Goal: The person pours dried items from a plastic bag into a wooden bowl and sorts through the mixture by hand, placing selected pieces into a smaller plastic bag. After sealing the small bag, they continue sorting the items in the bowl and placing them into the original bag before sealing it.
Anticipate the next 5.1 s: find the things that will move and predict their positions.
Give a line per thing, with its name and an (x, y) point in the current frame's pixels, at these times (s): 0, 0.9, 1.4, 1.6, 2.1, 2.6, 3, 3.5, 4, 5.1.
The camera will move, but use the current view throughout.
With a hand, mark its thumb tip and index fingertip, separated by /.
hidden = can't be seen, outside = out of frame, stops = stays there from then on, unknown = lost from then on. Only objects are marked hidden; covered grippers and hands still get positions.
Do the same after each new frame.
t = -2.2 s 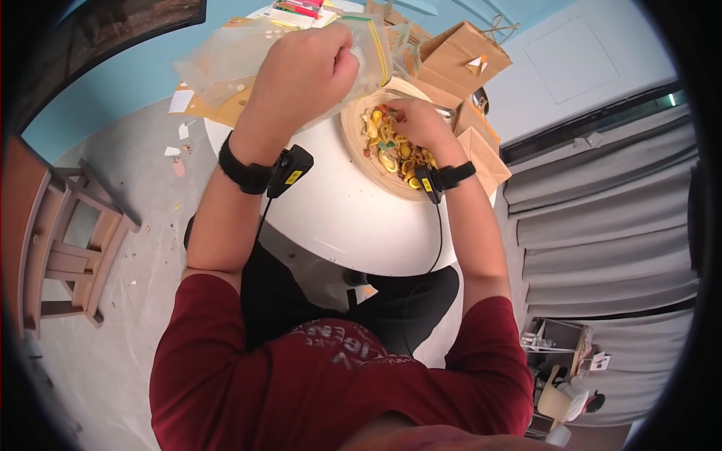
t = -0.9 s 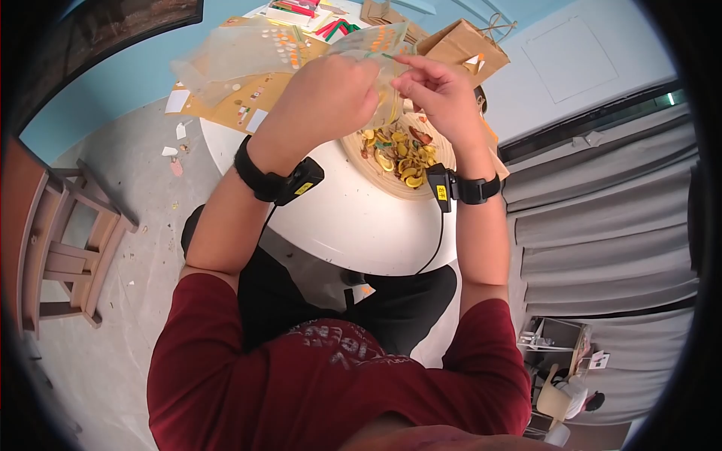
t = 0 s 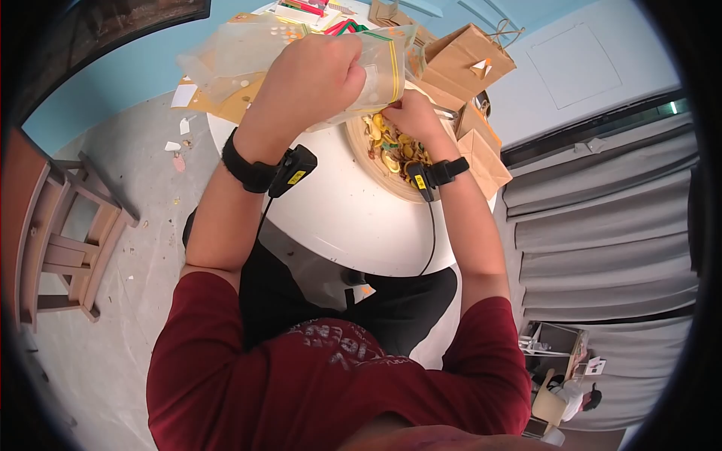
clear zip bag with green and yellow seal: (375, 72) (373, 71) (382, 76) (380, 76) (379, 77) (388, 75) (395, 76) (389, 87) (396, 99) (391, 107)
small yellow dried piece: hidden hidden hidden hidden hidden (406, 118) (413, 86) hidden hidden hidden
left hand: (349, 64)/(344, 63) (347, 62)/(343, 61) (360, 72)/(354, 70) (361, 71)/(356, 68) (357, 70)/(353, 68) (366, 78)/(360, 76) (377, 85)/(373, 82) (370, 80)/(370, 74) (386, 88)/(384, 83) (379, 106)/(374, 93)
right hand: (383, 113)/(383, 106) (375, 112)/(380, 104) (414, 72)/(420, 67) (407, 66)/(405, 57) (389, 144)/(378, 127) (408, 128)/(404, 117) (412, 87)/(416, 68) (435, 128)/(433, 121) (445, 158)/(442, 150) (446, 177)/(440, 166)

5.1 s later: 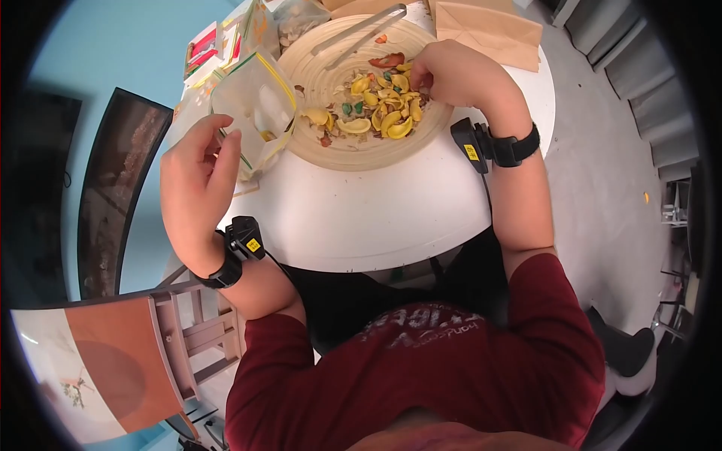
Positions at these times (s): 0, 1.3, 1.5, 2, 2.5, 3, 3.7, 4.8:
clear zip bag with green and yellow seal: (257, 113) (272, 108) (271, 107) (269, 106) (282, 103) (258, 106) (259, 109) (241, 114)
yellow dried citrus wedge: hidden hidden hidden (412, 76) (321, 57) hidden hidden hidden
left hand: (234, 136)/(229, 124) (253, 139)/(253, 120) (250, 137)/(250, 118) (240, 136)/(243, 120) (264, 134)/(266, 118) (230, 137)/(233, 122) (227, 143)/(229, 130) (209, 133)/(209, 120)
right hand: (439, 91)/(422, 82) (426, 101)/(413, 86) (423, 100)/(412, 84) (418, 81)/(418, 72) (335, 68)/(328, 48) (363, 101)/(343, 98) (356, 105)/(347, 98) (363, 117)/(355, 109)

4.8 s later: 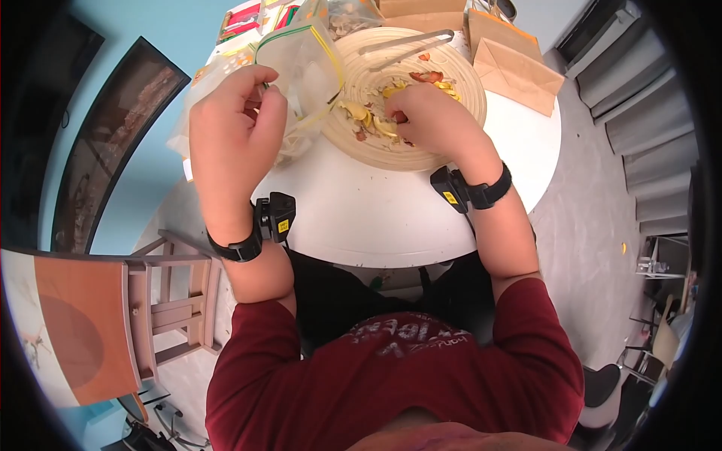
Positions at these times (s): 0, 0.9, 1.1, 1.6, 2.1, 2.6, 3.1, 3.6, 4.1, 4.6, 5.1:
clear zip bag with green and yellow seal: (299, 86) (355, 86) stops
pale dried citrus slice: (385, 127) (414, 90) (426, 90) (435, 65) (446, 63) (500, 64) (535, 79) (524, 80) (514, 84) (521, 86) (483, 95)
left hand: (272, 92)/(272, 79) (362, 116)/(361, 86) (360, 113)/(362, 86) (407, 148)/(418, 134) (428, 162)/(426, 144) (417, 126)/(414, 118) (424, 126)/(420, 119) (363, 86)/(359, 71) (390, 127)/(379, 121) (382, 119)/(380, 118) (403, 126)/(402, 115)
right hand: (401, 122)/(394, 113) (438, 81)/(425, 83) (445, 76)/(432, 79) (439, 69)/(434, 67) (445, 73)/(445, 67) (504, 71)/(501, 66) (545, 92)/(537, 75) (531, 88)/(529, 80) (523, 94)/(520, 84) (530, 95)/(527, 84) (492, 98)/(491, 91)

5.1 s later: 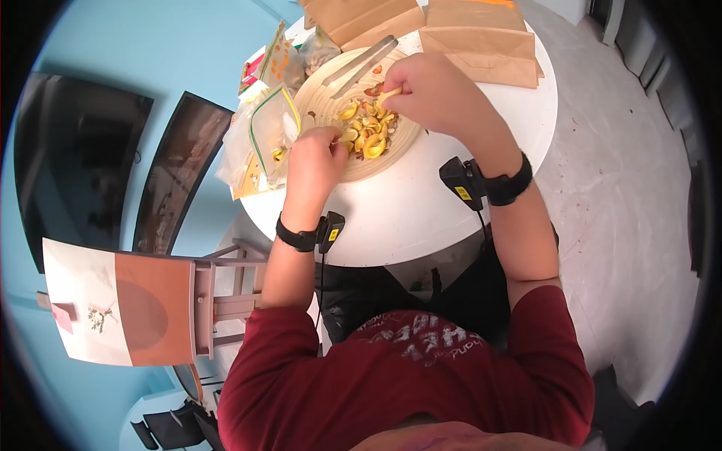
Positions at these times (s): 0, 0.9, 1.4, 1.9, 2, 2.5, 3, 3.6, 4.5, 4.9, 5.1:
pale dried citrus slice: (388, 97) (372, 106) (359, 98) (354, 97) (353, 98) (351, 102) (355, 104) (357, 105) (357, 107) (354, 102) (354, 101)
left hand: (337, 146)/(338, 136) (350, 119)/(349, 118) (343, 110)/(352, 99) (352, 121)/(356, 102) (351, 121)/(354, 103) (349, 121)/(350, 103) (352, 122)/(354, 105) (357, 128)/(354, 106) (338, 112)/(354, 124) (340, 116)/(356, 118) (341, 118)/(357, 122)
right hand: (389, 99)/(394, 90) (371, 107)/(380, 106) (361, 91)/(370, 98) (357, 91)/(365, 98) (355, 91)/(364, 98) (353, 98)/(366, 103) (353, 103)/(364, 106) (354, 106)/(362, 107) (357, 106)/(360, 102) stops

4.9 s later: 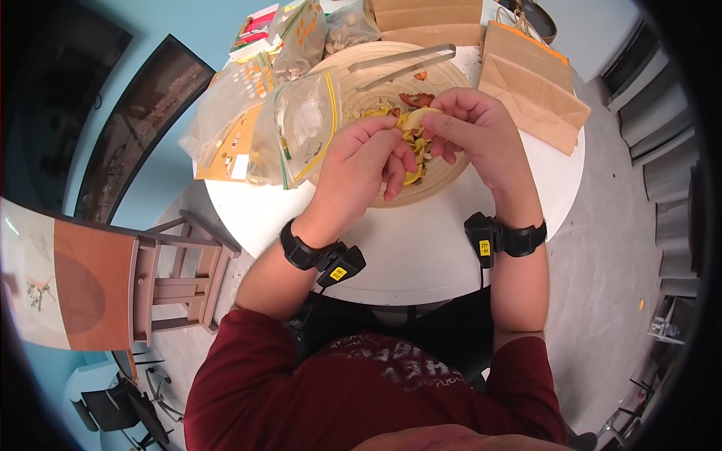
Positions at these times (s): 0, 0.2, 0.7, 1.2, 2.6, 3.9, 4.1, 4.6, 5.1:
pale dried citrus slice: (421, 117) (422, 116) (421, 127) (418, 126) (414, 125) (413, 126) (412, 126) (466, 101) (438, 119)
curled yellow dried citrus slice: (403, 125) (404, 125) (401, 126) (394, 120) (398, 115) (392, 120) (391, 120) (340, 119) hidden
left hand: (394, 127)/(411, 136) (394, 130)/(411, 141) (394, 134)/(410, 146) (387, 128)/(404, 131) (384, 125)/(407, 141) (388, 132)/(405, 152) (390, 132)/(407, 152) (322, 134)/(312, 149) (355, 145)/(341, 139)
right hand: (425, 116)/(429, 120) (426, 117)/(430, 119) (424, 135)/(431, 122) (423, 141)/(429, 128) (420, 142)/(427, 128) (420, 142)/(426, 132) (420, 143)/(425, 132) (477, 112)/(480, 99) (453, 130)/(450, 123)

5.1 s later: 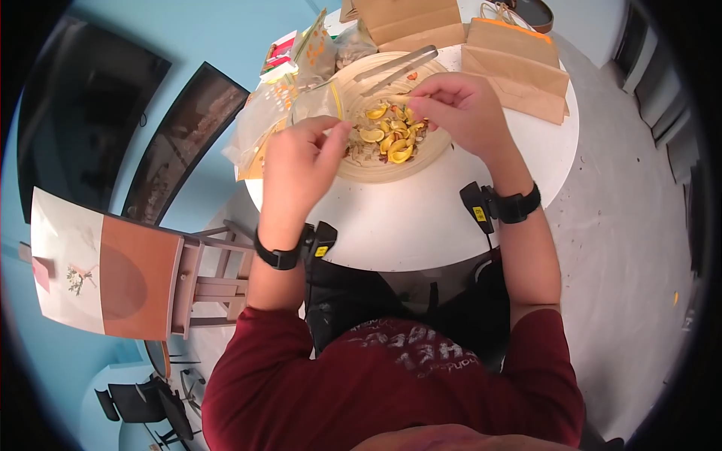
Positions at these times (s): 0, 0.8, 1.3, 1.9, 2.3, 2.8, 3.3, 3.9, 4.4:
clear zip bag with green and yellow seal: (311, 108) (311, 108) (317, 122) (276, 131) (287, 130) stops
pale dried citrus slice: (400, 99) (379, 122) hidden hidden hidden hidden hidden hidden hidden
left hand: (342, 126)/(336, 125) (366, 122)/(377, 118) (304, 136)/(298, 116) (237, 121)/(240, 117) (347, 152)/(347, 144) (353, 149)/(353, 144) (352, 141)/(356, 138) (265, 92)/(265, 84) (301, 101)/(296, 99)
right hand: (412, 105)/(412, 101) (400, 133)/(386, 124) (433, 104)/(416, 84) (459, 80)/(446, 70) (457, 83)/(445, 75) (463, 84)/(451, 76) unknown

